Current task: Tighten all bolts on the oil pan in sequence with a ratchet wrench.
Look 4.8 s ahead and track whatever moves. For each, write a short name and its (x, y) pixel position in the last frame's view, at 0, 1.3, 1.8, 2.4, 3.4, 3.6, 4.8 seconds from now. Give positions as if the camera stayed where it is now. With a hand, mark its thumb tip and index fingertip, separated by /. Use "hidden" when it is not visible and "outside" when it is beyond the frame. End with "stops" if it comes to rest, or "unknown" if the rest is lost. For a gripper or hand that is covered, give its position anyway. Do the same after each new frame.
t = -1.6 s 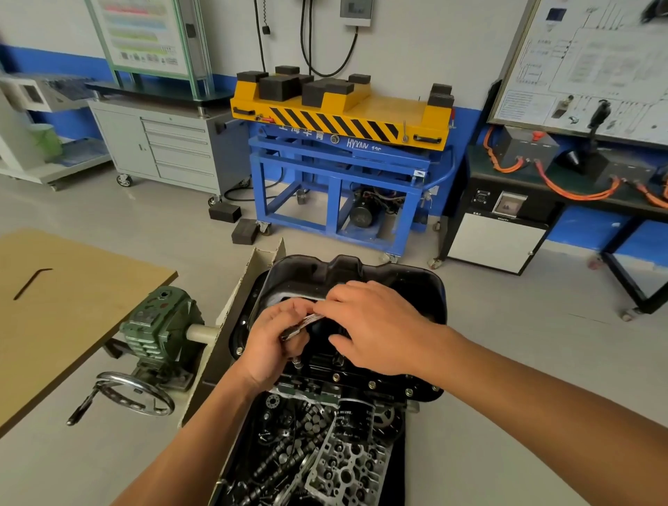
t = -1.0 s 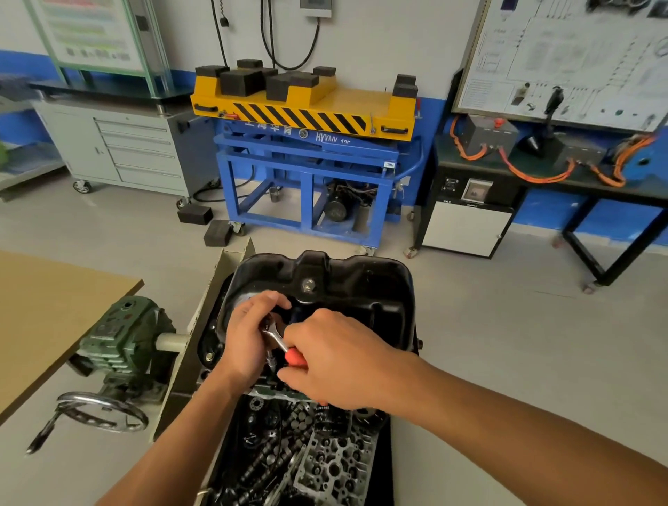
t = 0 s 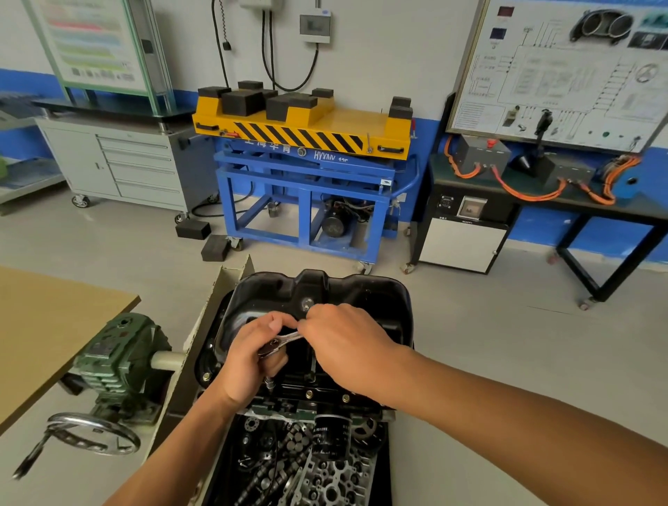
red-handled ratchet wrench: (291, 337) (268, 330) (283, 405) (279, 354) (267, 329) (278, 334) (298, 352)
left hand: (281, 321)/(300, 328) (275, 323)/(272, 356) (280, 323)/(286, 345) (271, 320)/(291, 329) (276, 314)/(273, 356) (277, 320)/(283, 350) (279, 326)/(298, 325)
right hand: (321, 332)/(309, 333) (271, 320)/(268, 318) (258, 378)/(305, 396) (300, 355)/(290, 347) (277, 324)/(264, 320) (278, 331)/(288, 325) (307, 347)/(321, 357)

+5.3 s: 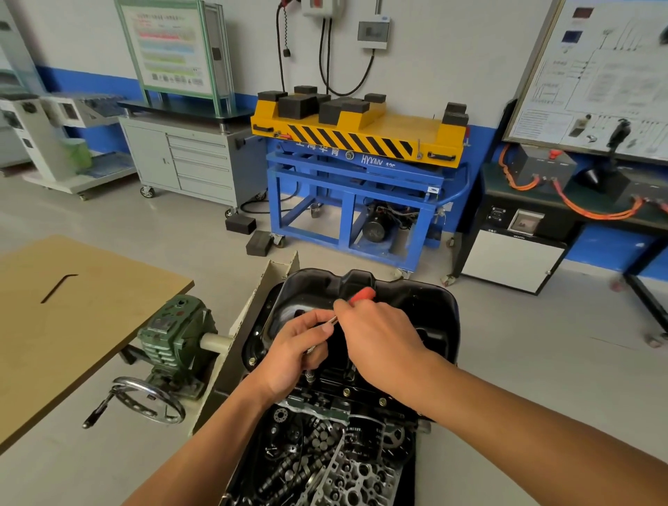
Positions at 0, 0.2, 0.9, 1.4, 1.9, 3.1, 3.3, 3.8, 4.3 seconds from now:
red-handled ratchet wrench: (334, 320) (321, 313) (301, 314) (334, 335) (316, 412) (310, 316) (295, 320) (316, 315) (335, 361)
left hand: (335, 325)/(349, 317) (340, 330)/(344, 327) (340, 341)/(338, 353) (315, 317)/(331, 328) (316, 329)/(328, 328) (323, 316)/(343, 342) (329, 324)/(328, 357) (317, 322)/(330, 339) (321, 317)/(331, 331)
right hand: (358, 328)/(338, 301) (342, 330)/(314, 289) (312, 321)/(280, 297) (336, 339)/(356, 343) (295, 379)/(327, 375) (332, 315)/(297, 304) (320, 315)/(278, 307) (338, 308)/(311, 300) (325, 366)/(359, 374)

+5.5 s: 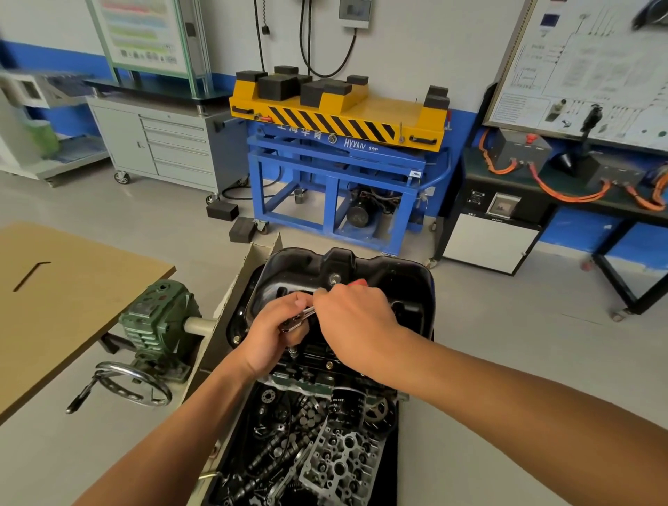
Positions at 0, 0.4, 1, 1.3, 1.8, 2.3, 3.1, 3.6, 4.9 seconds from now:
red-handled ratchet wrench: (308, 312) (289, 297) (300, 305) (304, 328) (277, 385) (312, 319) (279, 301) (306, 307) (313, 341)
left hand: (305, 300)/(319, 314) (309, 303)/(290, 333) (291, 301)/(307, 310) (300, 301)/(316, 304) (301, 299)/(316, 310) (305, 307)/(313, 324) (315, 309)/(306, 336) (305, 301)/(292, 325) (302, 299)/(318, 309)
right hand: (337, 310)/(322, 298) (306, 304)/(280, 287) (303, 308)/(312, 299) (302, 326)/(336, 333) (258, 364)/(291, 369) (337, 320)/(334, 321) (303, 302)/(260, 288) (308, 312)/(318, 299) (314, 346)/(332, 343)

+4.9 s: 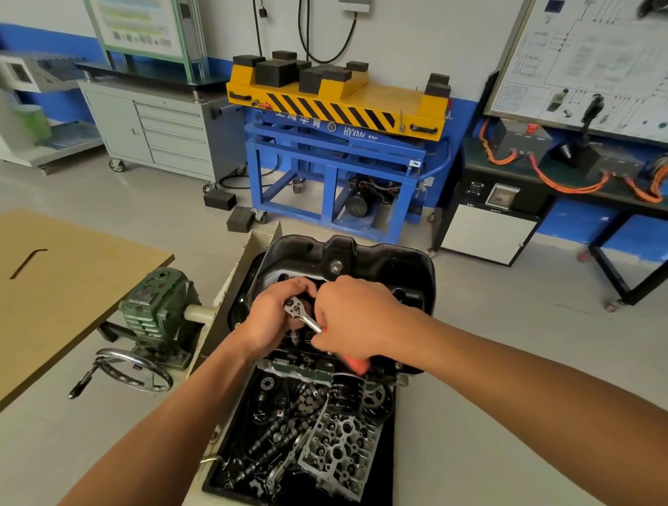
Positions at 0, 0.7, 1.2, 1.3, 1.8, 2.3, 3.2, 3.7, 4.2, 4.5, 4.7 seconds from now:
red-handled ratchet wrench: (315, 327) (298, 283) (290, 282) (294, 281) (307, 283) (311, 279) (267, 285) (267, 282) (258, 264) (259, 266) (256, 286)
left hand: (304, 286)/(320, 296) (304, 283)/(306, 308) (304, 287)/(311, 307) (304, 287)/(312, 307) (317, 288)/(307, 316) (316, 284)/(299, 310) (261, 262)/(271, 282) (265, 266)/(286, 269) (251, 258)/(254, 302) (266, 278)/(253, 308) (261, 274)/(262, 304)
right hand: (316, 331)/(335, 328) (305, 278)/(298, 273) (298, 279)/(284, 270) (295, 269)/(289, 267) (306, 290)/(308, 271) (292, 310)/(318, 275) (258, 280)/(279, 295) (282, 271)/(277, 279) (270, 274)/(262, 273) (263, 284)/(265, 272) (243, 287)/(267, 277)

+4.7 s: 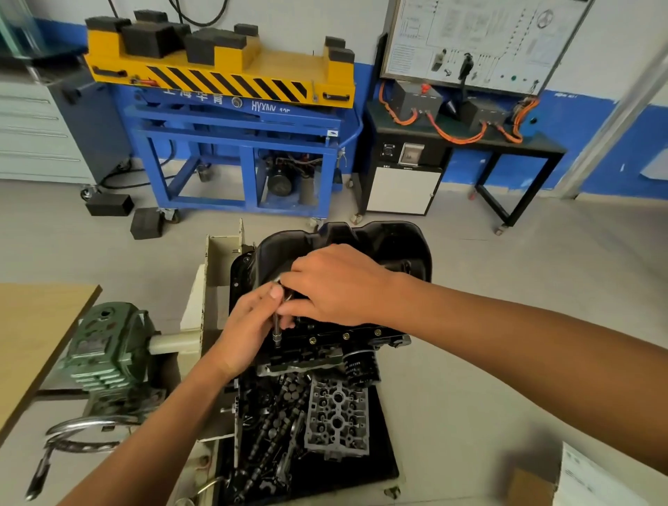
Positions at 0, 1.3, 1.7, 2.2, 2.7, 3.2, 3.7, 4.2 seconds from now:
red-handled ratchet wrench: (282, 297) (276, 310) (283, 292) (279, 279) (322, 332) (278, 300) (272, 264) (280, 267)
left hand: (285, 284)/(290, 314) (285, 310)/(291, 301) (278, 316)/(284, 308) (279, 319)/(284, 315) (289, 315)/(293, 308) (286, 313)/(287, 306) (282, 317)/(285, 312) (277, 323)/(283, 314)
right hand: (275, 303)/(286, 285) (282, 295)/(286, 291) (277, 294)/(288, 299) (274, 301)/(279, 301) (272, 300)/(294, 300) (287, 294)/(285, 293) (274, 300)/(275, 304) (273, 303)/(274, 308)

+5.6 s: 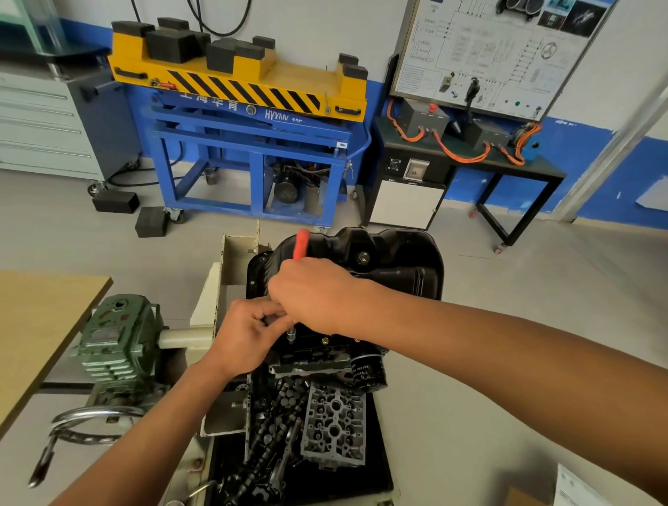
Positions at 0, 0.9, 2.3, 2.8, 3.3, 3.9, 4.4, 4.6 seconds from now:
red-handled ratchet wrench: (297, 266) (291, 269) (346, 323) (283, 280) (288, 282) (332, 355) (324, 270) (288, 271)
left hand: (297, 314)/(304, 313) (299, 321)/(295, 326) (311, 322)/(313, 317) (303, 330)/(310, 322) (307, 334)/(315, 335) (301, 324)/(304, 324) (296, 323)/(306, 318) (295, 321)/(307, 321)
right hand: (299, 299)/(292, 300) (296, 301)/(286, 303) (314, 313)/(324, 309) (291, 317)/(283, 316) (300, 314)/(299, 322) (291, 313)/(318, 331) (311, 305)/(300, 308) (295, 304)/(292, 308)

